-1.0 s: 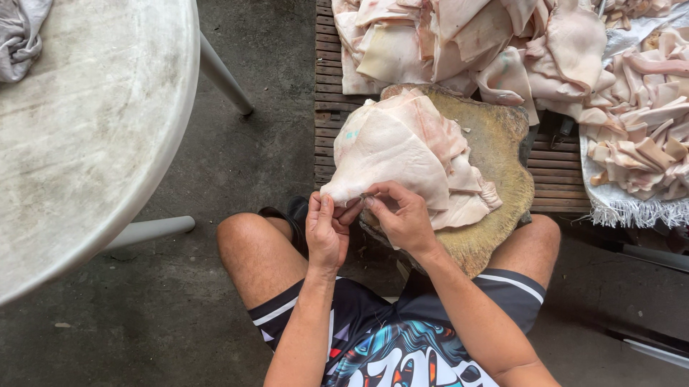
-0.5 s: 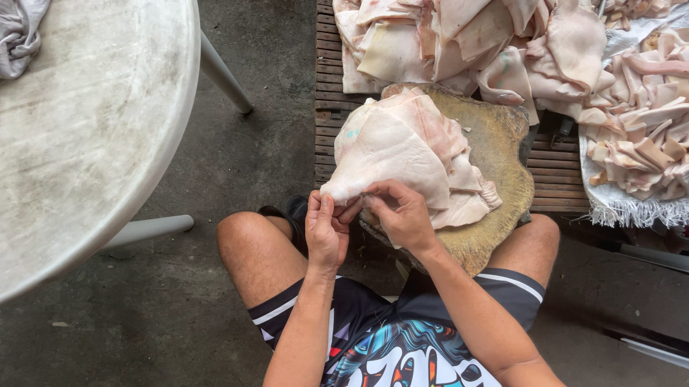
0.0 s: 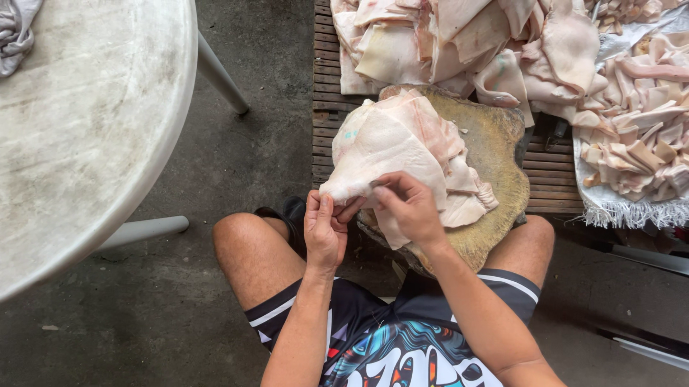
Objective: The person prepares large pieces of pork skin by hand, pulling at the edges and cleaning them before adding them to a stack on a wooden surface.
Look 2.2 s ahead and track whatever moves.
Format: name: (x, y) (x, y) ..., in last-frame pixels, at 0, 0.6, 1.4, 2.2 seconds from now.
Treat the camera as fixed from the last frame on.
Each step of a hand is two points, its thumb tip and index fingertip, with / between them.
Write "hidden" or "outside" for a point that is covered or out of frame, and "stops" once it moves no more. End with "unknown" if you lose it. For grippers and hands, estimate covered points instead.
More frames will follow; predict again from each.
small razor blade: (371, 189) (356, 193) (354, 192) hidden
right hand: (377, 191)/(375, 184) (365, 192)/(363, 187) (363, 193)/(362, 187) (373, 199)/(371, 190)

